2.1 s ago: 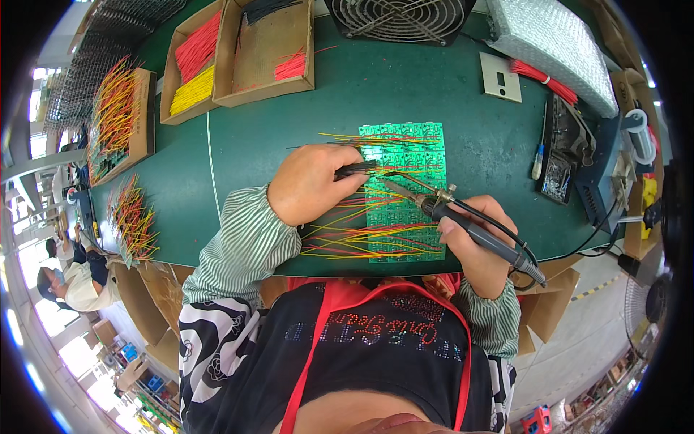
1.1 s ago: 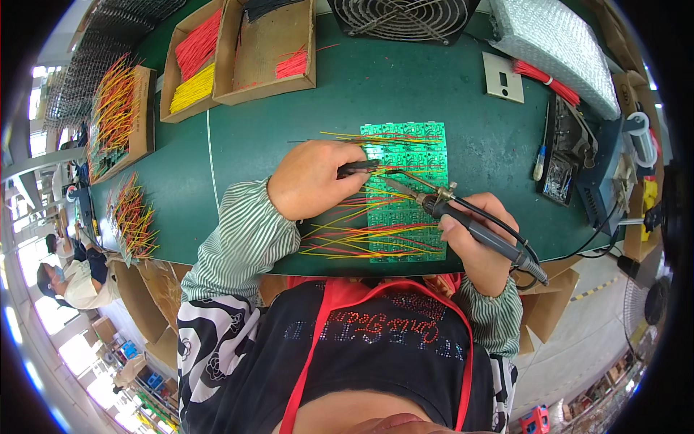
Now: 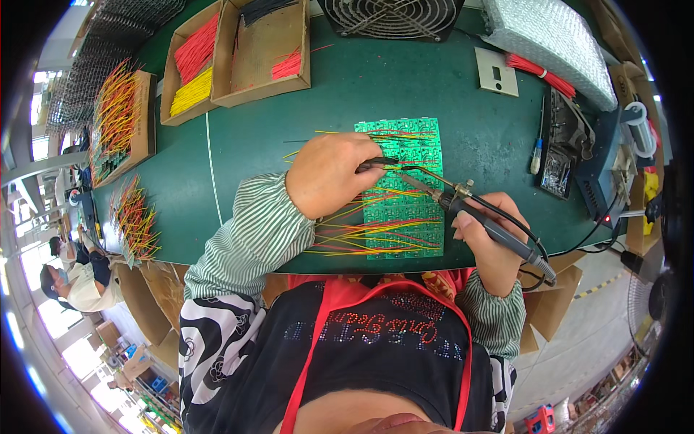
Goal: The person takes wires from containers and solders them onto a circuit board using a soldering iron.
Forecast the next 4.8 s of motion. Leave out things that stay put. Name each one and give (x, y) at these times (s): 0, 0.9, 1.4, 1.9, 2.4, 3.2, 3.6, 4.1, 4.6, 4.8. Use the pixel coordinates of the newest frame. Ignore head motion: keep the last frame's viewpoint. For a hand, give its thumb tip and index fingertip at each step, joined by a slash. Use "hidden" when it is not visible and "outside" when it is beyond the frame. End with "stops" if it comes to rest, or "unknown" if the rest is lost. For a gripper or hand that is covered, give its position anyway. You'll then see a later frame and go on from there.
grey soldering iron with solder feed tube: (484, 224) (497, 230) (498, 226) (504, 229) (512, 230) (524, 231) (526, 234) (501, 263) (470, 255) (464, 250)
bunch of black wires: (374, 163) (362, 135) (399, 161) (399, 161) (422, 161) (436, 159) (411, 168) (380, 180) (349, 192) (349, 190)
left hand: (380, 172)/(369, 163) (363, 146)/(356, 136) (401, 170)/(389, 161) (400, 170)/(388, 162) (422, 173)/(414, 162) (421, 168)/(413, 161) (363, 162)/(352, 159) (361, 212)/(357, 206) (360, 202)/(351, 191) (360, 201)/(350, 190)
right hand: (459, 216)/(467, 208) (476, 224)/(484, 214) (478, 219)/(486, 210) (485, 223)/(494, 212) unknown

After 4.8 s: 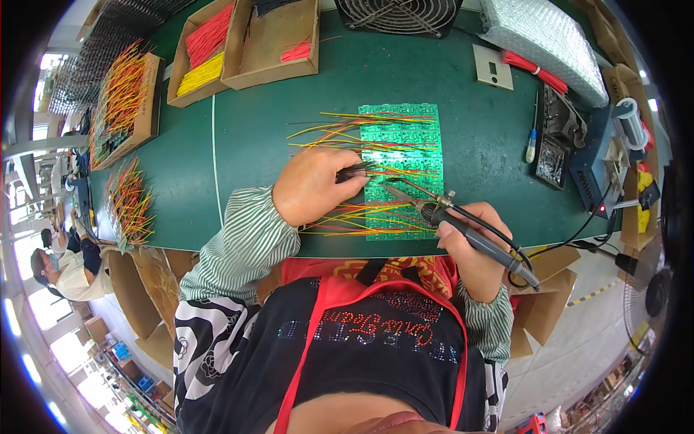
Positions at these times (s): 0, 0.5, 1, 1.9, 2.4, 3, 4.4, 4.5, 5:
grey soldering iron with solder feed tube: (464, 231) (462, 227) (469, 229) (483, 233) (494, 238) (493, 235) (510, 242) (510, 248) (491, 266)
bunch of black wires: (350, 173) (352, 175) (318, 142) (374, 173) (384, 164) (398, 172) (421, 172) (416, 174) (385, 211)
left hand: (361, 183)/(351, 173) (364, 184)/(356, 173) (335, 154)/(327, 145) (382, 183)/(372, 173) (386, 163)/(377, 155) (400, 180)/(393, 172) (422, 182)/(413, 172) (420, 180)/(413, 170) (383, 219)/(379, 210)

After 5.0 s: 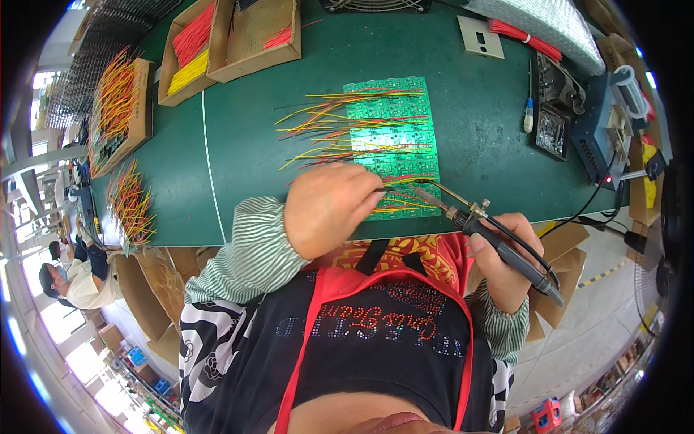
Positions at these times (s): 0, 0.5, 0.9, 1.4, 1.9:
grey soldering iron with solder feed tube: (494, 242) (478, 244) (484, 238) (486, 240) (501, 242)
bunch of black wires: (378, 190) (344, 181) (356, 182) (350, 182) hidden
left hand: (376, 198)/(372, 189) (360, 189)/(349, 179) (365, 191)/(356, 181) (365, 195)/(358, 186) (371, 197)/(370, 193)
right hand: (472, 240)/(484, 227) (452, 238)/(464, 227) (461, 235)/(472, 223) (463, 237)/(474, 225) (482, 238)/(492, 228)

